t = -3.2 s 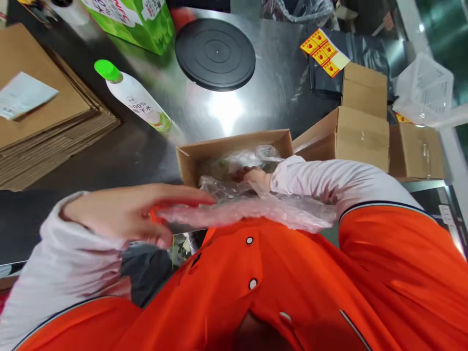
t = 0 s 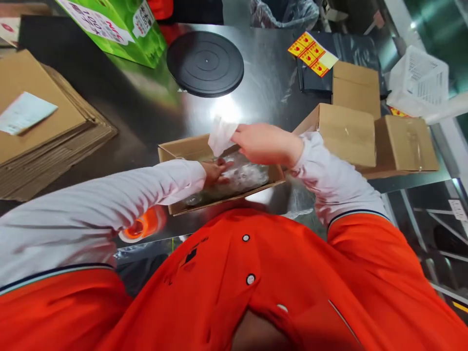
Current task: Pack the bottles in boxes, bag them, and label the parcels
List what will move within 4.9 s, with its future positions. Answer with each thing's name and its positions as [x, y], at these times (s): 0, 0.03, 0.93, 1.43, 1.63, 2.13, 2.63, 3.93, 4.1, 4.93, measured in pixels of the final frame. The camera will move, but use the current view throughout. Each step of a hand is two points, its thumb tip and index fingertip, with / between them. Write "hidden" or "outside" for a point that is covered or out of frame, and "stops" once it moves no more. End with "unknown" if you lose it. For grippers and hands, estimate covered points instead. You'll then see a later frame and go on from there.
small brown cardboard box: [222, 174] [222, 174] [222, 174] [222, 174] [219, 168] [221, 177] [221, 173] [210, 182] [208, 183] [204, 179]
clear bubble wrap sheet: [233, 174] [233, 174] [224, 182] [245, 170] [233, 177] [231, 186] hidden hidden hidden hidden
left hand: [228, 178]/[231, 164] [228, 179]/[230, 163] [217, 167]/[214, 173] [231, 165]/[231, 159] [230, 166]/[232, 162] [212, 171]/[213, 165] [216, 185]/[215, 160] [222, 159]/[225, 149] [241, 155]/[241, 150] [151, 221]/[134, 221]
right hand: [244, 146]/[232, 141] [240, 145]/[230, 140] [211, 169]/[215, 166] [267, 126]/[274, 139] [239, 162]/[245, 167] [241, 197]/[242, 181] [234, 167]/[234, 150] [196, 203]/[188, 192] [195, 211]/[187, 195] [197, 211]/[187, 187]

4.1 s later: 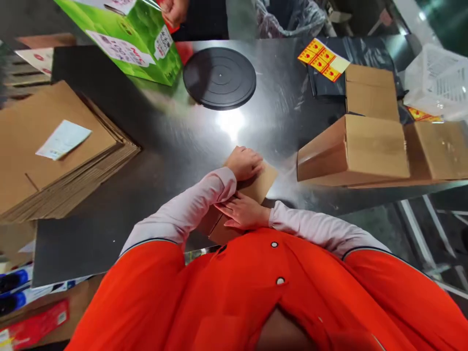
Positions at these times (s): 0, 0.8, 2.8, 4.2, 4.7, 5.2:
small brown cardboard box: [238, 198] [234, 194] [253, 189] [234, 194] [229, 202] [230, 201]
orange tape dispenser: hidden [166, 235] [259, 187] outside [169, 304] [143, 293]
left hand: [263, 165]/[262, 160] [177, 233]/[161, 233] [240, 200]/[235, 177] [216, 254]/[220, 228] [194, 273]/[198, 243] unknown
right hand: [223, 224]/[213, 208] [224, 224]/[213, 200] [250, 194]/[235, 191] [266, 134]/[260, 119] [232, 155]/[238, 138] [228, 161]/[237, 139]

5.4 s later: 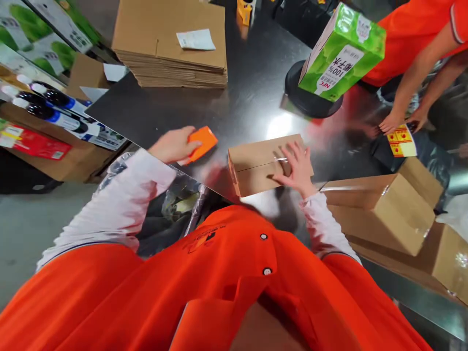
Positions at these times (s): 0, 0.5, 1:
small brown cardboard box: [268, 167] [267, 160] [255, 151]
orange tape dispenser: [194, 146] [190, 119] [189, 154]
left hand: [201, 145]/[195, 132] [204, 144]/[203, 128] [203, 163]/[197, 147]
right hand: [269, 172]/[279, 150] [247, 179]/[248, 164] [230, 166]/[227, 149]

